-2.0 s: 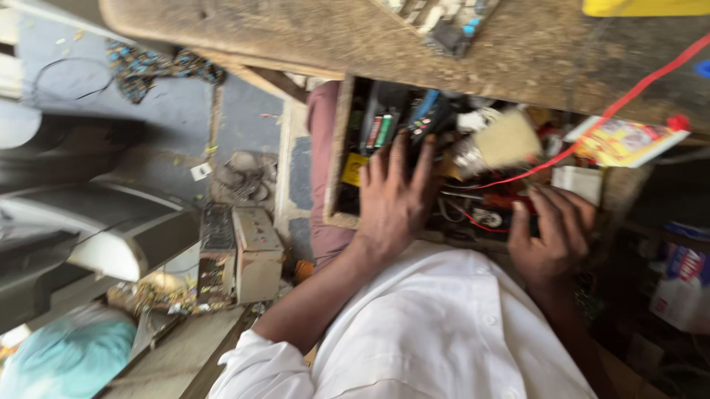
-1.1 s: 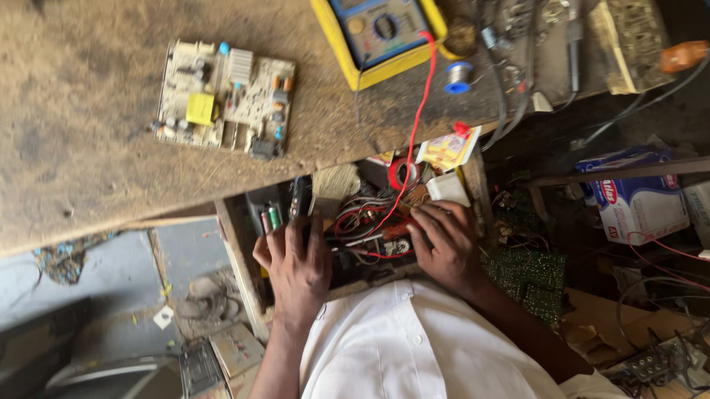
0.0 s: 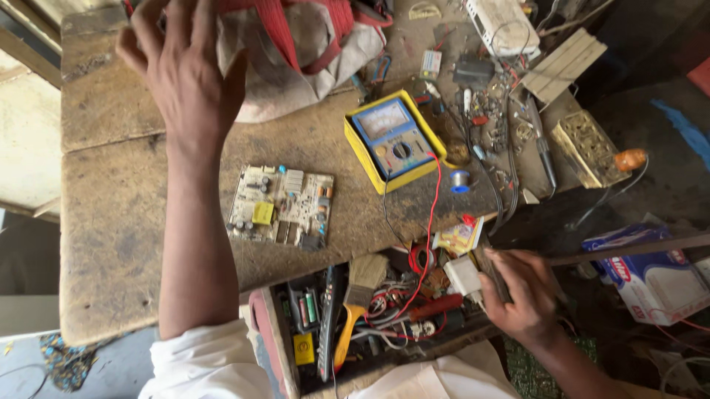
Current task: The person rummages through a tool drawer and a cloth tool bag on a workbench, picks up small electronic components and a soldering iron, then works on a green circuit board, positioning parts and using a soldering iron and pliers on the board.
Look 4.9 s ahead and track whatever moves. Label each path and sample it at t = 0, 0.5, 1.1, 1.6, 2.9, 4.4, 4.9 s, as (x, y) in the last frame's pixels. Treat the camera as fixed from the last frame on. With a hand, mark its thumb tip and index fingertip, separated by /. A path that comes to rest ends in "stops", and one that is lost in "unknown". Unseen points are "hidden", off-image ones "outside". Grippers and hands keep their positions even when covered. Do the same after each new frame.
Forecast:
red-trimmed cloth tool bag: (283, 50) (286, 51) (298, 61) (314, 69) (337, 54) (351, 63) (340, 64)
left hand: (233, 56)/outside (248, 85)/(256, 81) (290, 114)/(274, 110) (244, 118)/(213, 55) (250, 119)/(195, 31) (251, 116)/(196, 28) (242, 114)/(182, 23)
right hand: (484, 270)/(496, 253) (489, 230)/(497, 216) (314, 66)/(300, 57) (334, 108)/(299, 70) (373, 53)/(352, 11) (413, 61)/(397, 62) (377, 44)/(374, 42)

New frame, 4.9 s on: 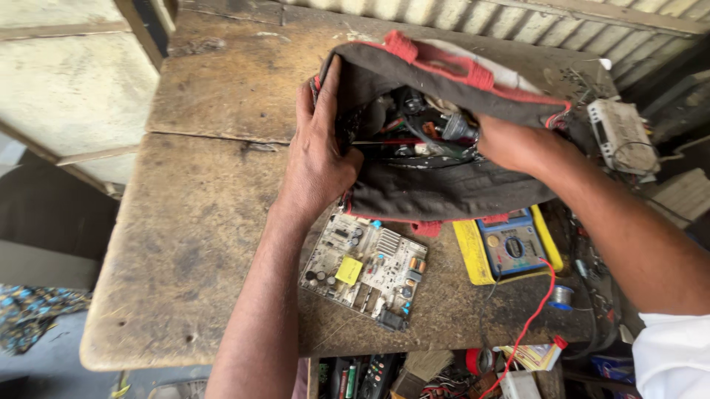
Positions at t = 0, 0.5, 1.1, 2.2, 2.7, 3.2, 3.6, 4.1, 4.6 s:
red-trimmed cloth tool bag: (446, 131) (412, 119) (418, 118) (408, 116) (407, 116) (414, 121) (421, 137) stops
left hand: (343, 154)/(332, 54) (315, 145)/(289, 45) (317, 152)/(287, 48) (312, 150)/(318, 86) (303, 153)/(296, 69) (309, 160)/(301, 72) (319, 180)/(310, 86) (322, 186)/(317, 90) (323, 176)/(311, 82)
right hand: (482, 121)/(476, 116) (376, 145)/(357, 109) (407, 126)/(404, 87) (388, 106)/(366, 99) (364, 133)/(347, 108) (392, 141)/(389, 115) (406, 199)/(392, 178) (414, 144)/(419, 121) (395, 158)/(384, 140)

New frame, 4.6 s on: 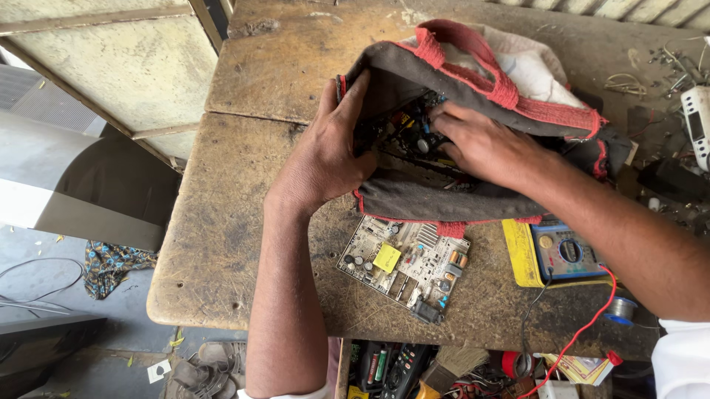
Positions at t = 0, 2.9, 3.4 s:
red-trimmed cloth tool bag: (479, 124) (460, 171) (460, 171)
black cylindrical capacitor: hidden (473, 247) (580, 329)
left hand: (367, 162)/(361, 64) (308, 123)/(273, 115) (424, 300)/(350, 218)
right hand: (444, 146)/(433, 127) (457, 249)/(478, 229) (599, 314)/(597, 304)

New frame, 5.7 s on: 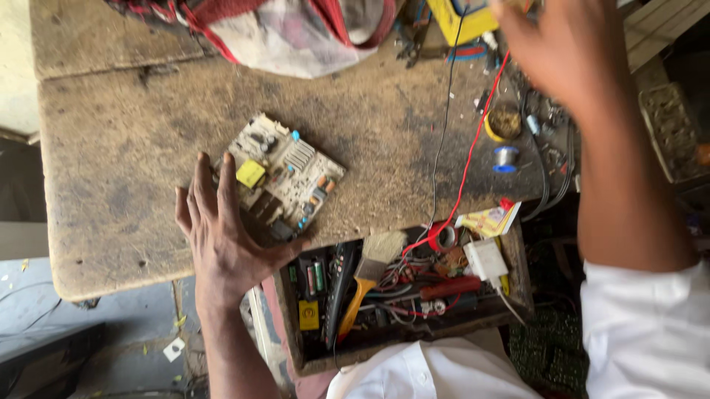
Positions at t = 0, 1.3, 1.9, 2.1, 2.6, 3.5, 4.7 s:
circuit board with yellow transformer: (282, 177) (288, 181) (290, 182) (288, 179) (265, 148) stops
yellow and blue multimeter: (472, 11) hidden (471, 44) stops
black cylindrical capacitor: hidden (408, 214) (351, 220) (342, 217) (295, 191) (347, 191) (353, 181)
left hand: (311, 244)/(224, 157) (373, 261)/(324, 218) (364, 229)/(349, 207) (354, 227)/(339, 204) (311, 195)/(295, 182) (358, 198)/(346, 181) (363, 189)/(354, 168)
right hand: (511, 25)/(520, 14) (412, 219)/(419, 197) (450, 165)/(441, 157) (450, 174)/(438, 165) (455, 185)/(445, 173) (442, 218)/(440, 205) (451, 214)/(451, 205)

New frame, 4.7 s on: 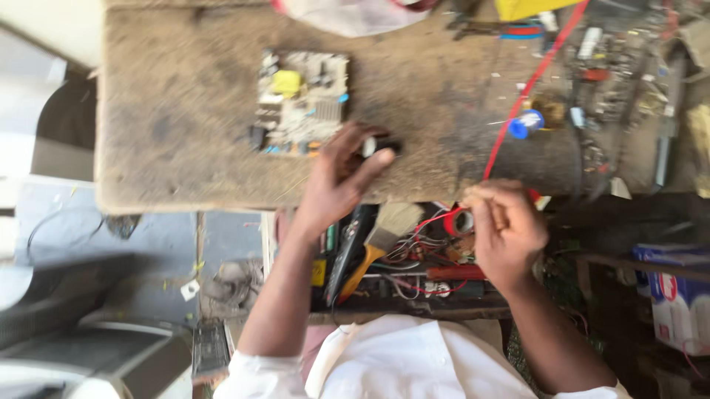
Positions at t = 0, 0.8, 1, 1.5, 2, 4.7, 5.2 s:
black cylindrical capacitor: (382, 147) (405, 145) (407, 142) (408, 140) (410, 135) hidden hidden
wooden tool drawer: (410, 260) (410, 260) (410, 260) (410, 260) (410, 260) (406, 235) (405, 238)
left hand: (390, 157)/(385, 136) (393, 140)/(399, 137) (394, 137)/(401, 137) (397, 132)/(402, 145) (402, 126)/(403, 147) (298, 261)/(298, 252) (309, 264)/(311, 260)
right hand: (475, 197)/(477, 188) (427, 148)/(436, 133) (428, 147)/(438, 132) (430, 141)/(439, 126) (434, 138)/(440, 123) unknown

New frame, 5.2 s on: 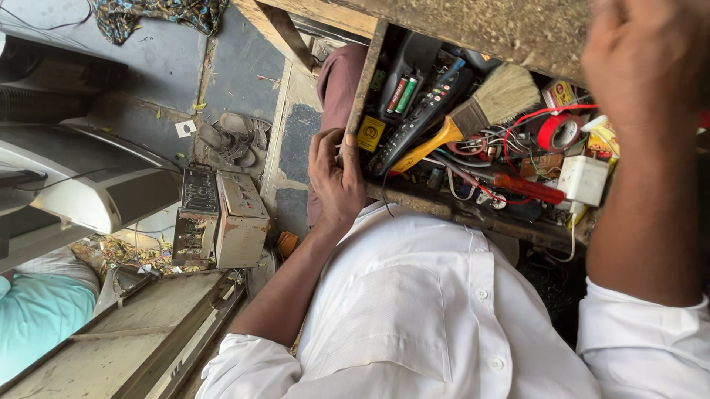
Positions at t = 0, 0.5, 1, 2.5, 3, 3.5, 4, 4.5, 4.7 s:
wooden tool drawer: (488, 139) (477, 141) (481, 127) (482, 123) (481, 123) (486, 124) (493, 119) (495, 122) (498, 120)
yellow-handled paintbrush: (463, 122) (463, 122) (508, 99) (572, 130) (572, 130) (585, 112) stops
black LG remote control: (423, 116) (423, 116) (458, 106) (532, 118) (532, 118) (559, 103) (555, 113) stops
black remote with exposed batteries: (405, 86) (405, 86) (405, 86) (405, 86) (405, 86) (405, 86) (405, 86) (407, 70) (434, 67)
red-handled screwdriver: (526, 187) (526, 187) (558, 193) hidden hidden hidden hidden (543, 187) hidden
blue-handled cutters: hidden hidden (446, 84) (446, 84) (453, 75) (461, 52) (480, 58) stops
left hand: (348, 135)/(348, 132) (336, 150)/(351, 132) (322, 151)/(346, 128) (336, 145)/(344, 133) (339, 142)/(345, 131) stops
right hand: (607, 26)/(612, 17) (527, 54)/(522, 22) (445, 160)/(429, 160) (433, 189)/(441, 169) (440, 146)/(407, 140) (463, 102)/(457, 78) (447, 146)/(449, 137) (416, 124)/(392, 106) (444, 122)/(428, 102)

